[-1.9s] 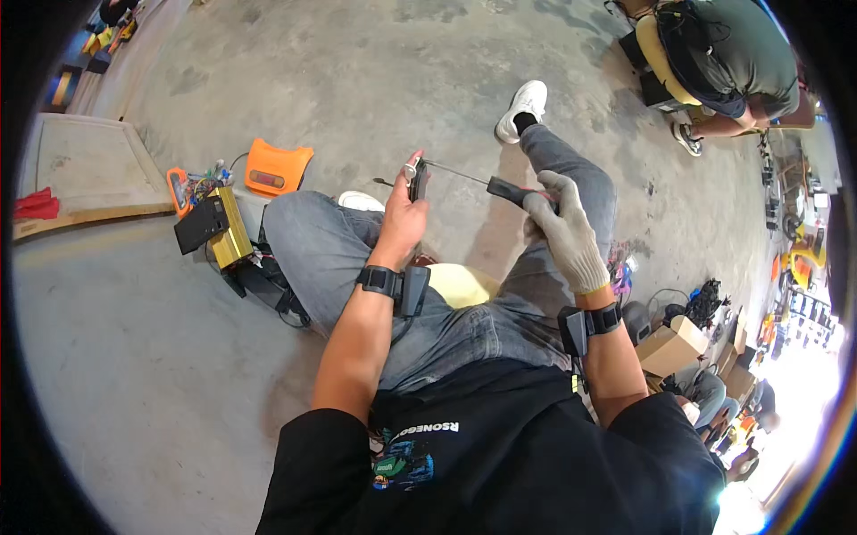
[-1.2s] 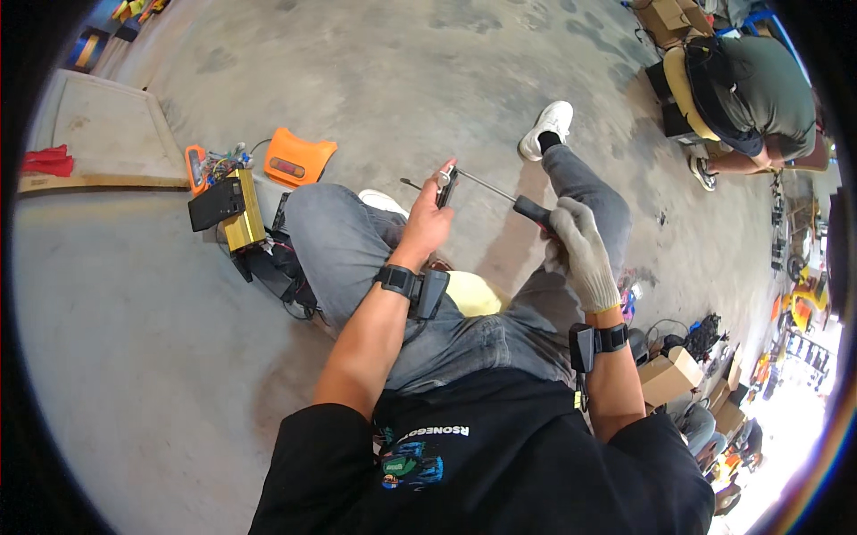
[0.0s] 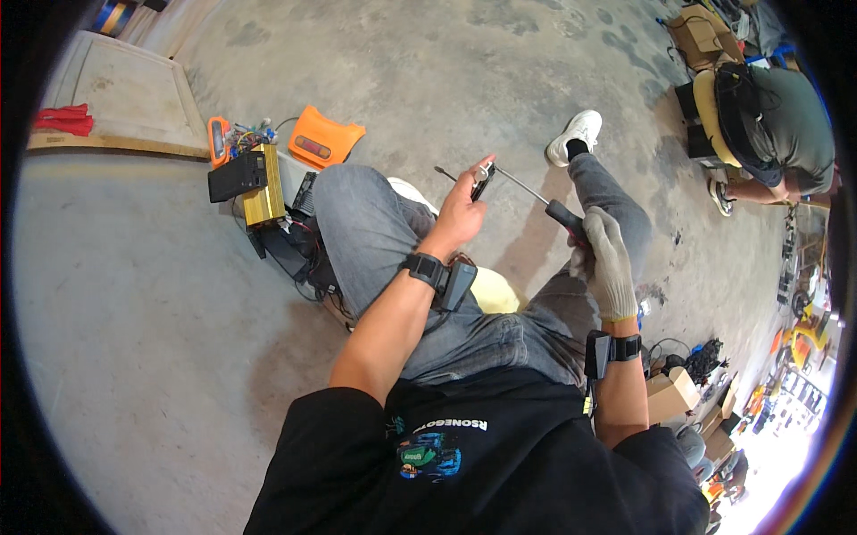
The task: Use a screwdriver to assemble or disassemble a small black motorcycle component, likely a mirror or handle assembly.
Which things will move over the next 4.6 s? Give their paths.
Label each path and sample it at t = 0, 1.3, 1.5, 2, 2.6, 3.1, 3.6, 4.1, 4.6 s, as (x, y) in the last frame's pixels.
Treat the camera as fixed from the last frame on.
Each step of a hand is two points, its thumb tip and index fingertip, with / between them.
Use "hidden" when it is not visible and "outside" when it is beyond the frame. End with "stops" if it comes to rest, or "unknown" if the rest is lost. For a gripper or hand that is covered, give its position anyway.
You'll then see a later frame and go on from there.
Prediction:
screwdriver with black and red handle: (558, 211) (608, 205) (633, 184) (722, 390) (657, 440) hidden hidden hidden hidden
black oval display with metal bracket: (482, 181) (468, 158) (415, 112) hidden hidden hidden hidden hidden hidden
left hand: (477, 205)/(491, 159) (487, 173)/(481, 136) (441, 110)/(423, 101) (268, 224)/(275, 225) (290, 266)/(295, 270) (297, 262)/(301, 265) (296, 264)/(299, 268) (298, 260)/(299, 262) (300, 257)/(302, 259)
right hand: (587, 225)/(586, 212) (633, 204)/(604, 208) (650, 188)/(617, 174) (712, 331)/(698, 334) (668, 398)/(657, 424) (666, 428)/(648, 444) unknown

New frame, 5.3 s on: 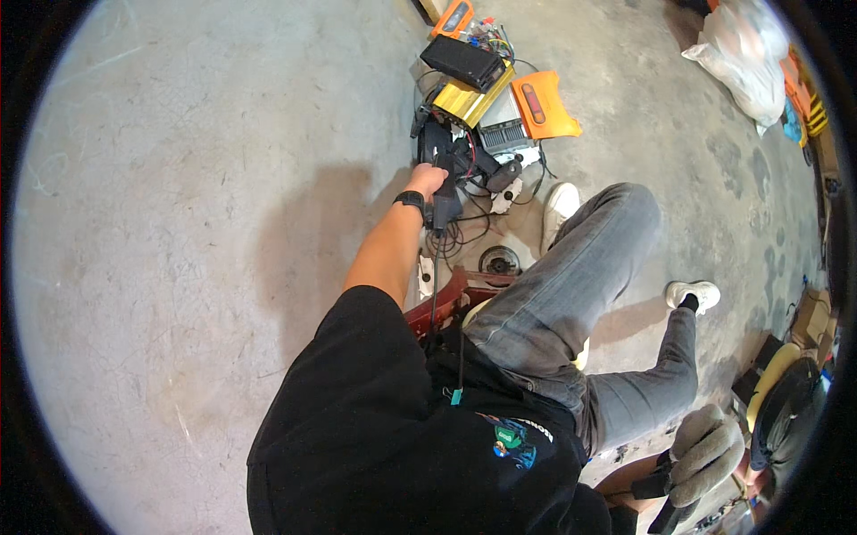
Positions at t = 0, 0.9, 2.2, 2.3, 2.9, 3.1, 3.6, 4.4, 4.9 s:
screwdriver with black and red handle: hidden (667, 517) (765, 332) (766, 326) (729, 294) (733, 304) (717, 299) (630, 190) (556, 144)
black oval display with metal bracket: (426, 276) (426, 276) (426, 276) (426, 276) (429, 282) (452, 268) (527, 133) (477, 108) (487, 116)
left hand: (448, 170)/(444, 173) (447, 179)/(442, 184) (432, 247)/(431, 255) (438, 252)/(437, 260) (422, 284)/(422, 282) (443, 267)/(444, 263) (519, 104)/(530, 115) (430, 83)/(449, 81) (433, 100)/(455, 94)

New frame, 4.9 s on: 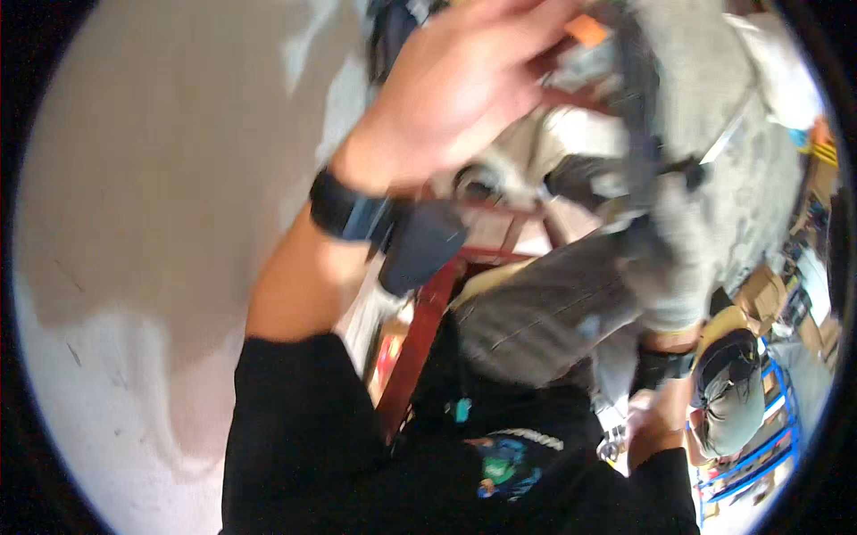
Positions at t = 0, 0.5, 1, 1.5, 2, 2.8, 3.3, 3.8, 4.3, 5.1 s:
screwdriver with black and red handle: (688, 175) (678, 204) (686, 218) (726, 247) (744, 309) (721, 314) (720, 313) (714, 328) stops
black oval display with metal bracket: (449, 30) (449, 30) (449, 30) (449, 30) (449, 30) (409, 31) (408, 49) (448, 34) (463, 38) (430, 76)
black oval display with metal bracket: (639, 107) (592, 129) (606, 137) (683, 179) (747, 256) (715, 267) (716, 263) (714, 278) stops
left hand: (516, 10)/(565, 12) (542, 55)/(564, 47) (546, 64)/(583, 56) (598, 110)/(614, 111) (405, 44)/(406, 40) (392, 29)/(398, 28) (371, 27)/(394, 29) (434, 1)/outside (458, 5)/(482, 0) (404, 78)/(420, 78)
right hand: (671, 179)/(645, 154) (640, 199)/(623, 167) (654, 224)/(632, 182) (704, 247)/(683, 199) (741, 297)/(730, 286) (713, 300)/(711, 290) (715, 298)/(713, 290) (710, 315)/(704, 308) stops

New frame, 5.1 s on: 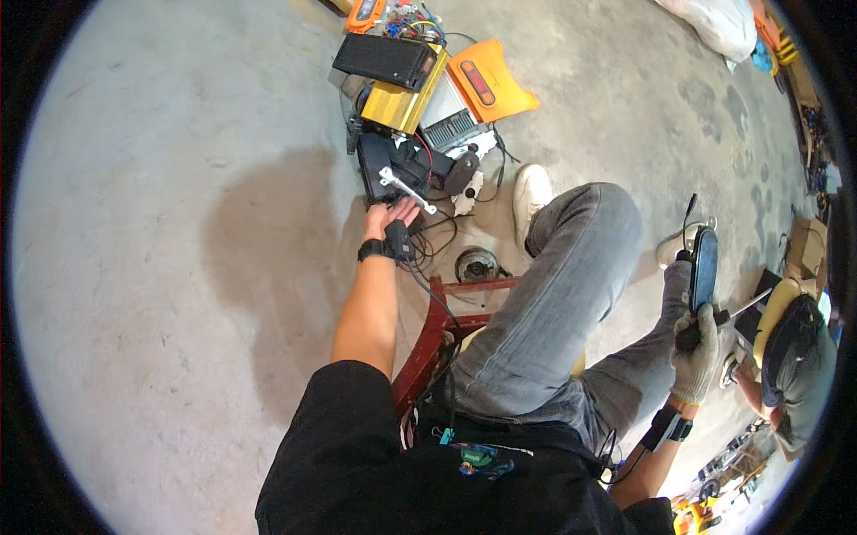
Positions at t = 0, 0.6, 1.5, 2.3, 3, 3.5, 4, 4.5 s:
screwdriver with black and red handle: (720, 317) (724, 314) (728, 275) (730, 298) (741, 328) (722, 388) (706, 398) hidden
black oval display with metal bracket: (404, 190) (382, 149) stops
black oval display with metal bracket: (703, 270) (707, 264) (709, 187) (712, 201) (728, 202) (737, 207) (738, 212) (735, 243)
left hand: (385, 197)/(399, 193) (397, 156)/(409, 156) (711, 225)/(698, 212) (714, 246)/(701, 206) (732, 248)/(732, 225) (737, 244)/(740, 230) (738, 265)/(743, 242) (726, 279)/(726, 258)
right hand: (709, 308)/(708, 301) (712, 301)/(707, 299) (710, 272)/(697, 253) (721, 297)/(735, 255) (747, 296)/(743, 281) (731, 361)/(728, 366) (716, 370)/(707, 389) (681, 411)/(676, 419)

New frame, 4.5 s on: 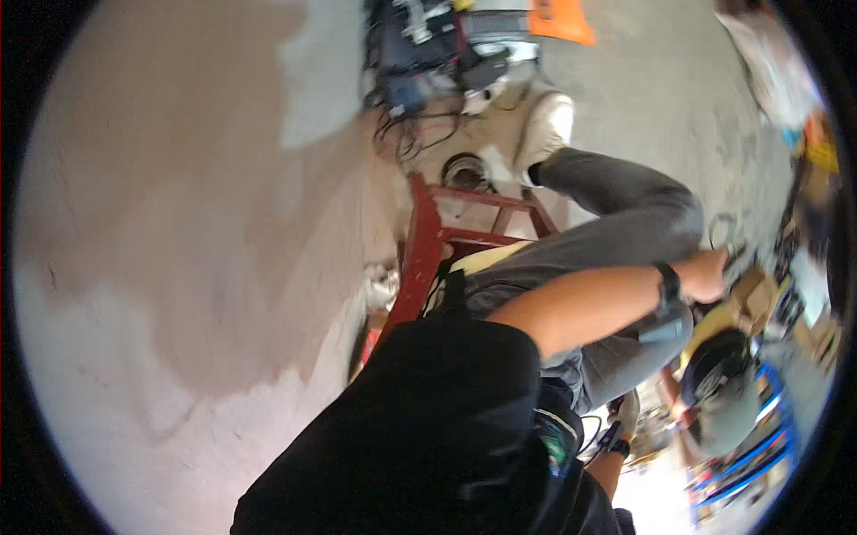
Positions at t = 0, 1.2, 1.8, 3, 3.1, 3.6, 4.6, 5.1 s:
screwdriver with black and red handle: hidden (382, 361) (346, 281) (420, 359) (452, 392) (545, 429) (592, 412) (604, 405)
black oval display with metal bracket: (731, 261) (671, 246) (652, 273) (656, 364) (646, 374) (621, 389) (656, 348) (671, 307)
left hand: (715, 286)/(718, 268) (690, 253)/(664, 246) (679, 293)/(658, 273) (659, 371)/(650, 357) (650, 383)/(647, 367) (628, 395)/(633, 383) (636, 363)/(636, 359) (647, 316)/(648, 311)
right hand: (628, 379)/(622, 385) (378, 367)/(375, 363) (358, 282)/(350, 273) (409, 368)/(414, 356) (438, 404)/(447, 392) (531, 448)/(542, 430) (583, 430)/(589, 414) (599, 413)/(603, 399)

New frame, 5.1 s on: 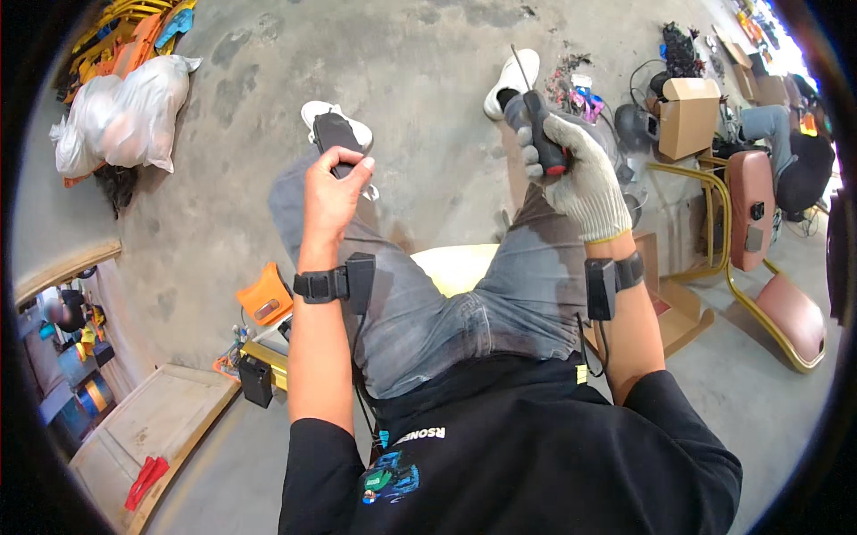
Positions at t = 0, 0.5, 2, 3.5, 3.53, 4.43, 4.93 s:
screwdriver with black and red handle: (538, 114) (505, 98) (480, 130) (451, 174) (447, 173) (431, 191) (429, 195)
black oval display with metal bracket: (337, 142) (371, 146) (387, 155) (309, 185) (307, 186) (316, 209) (317, 209)
left hand: (372, 160)/(367, 163) (391, 164)/(384, 165) (397, 166)/(397, 150) (257, 175)/(309, 138) (257, 178)/(306, 140) (265, 208)/(307, 159) (268, 212)/(308, 159)
right hand: (552, 120)/(530, 119) (507, 102)/(500, 104) (484, 126)/(472, 136) (461, 195)/(447, 173) (463, 196)/(449, 170) (472, 214)/(466, 181) (469, 214)/(464, 184)

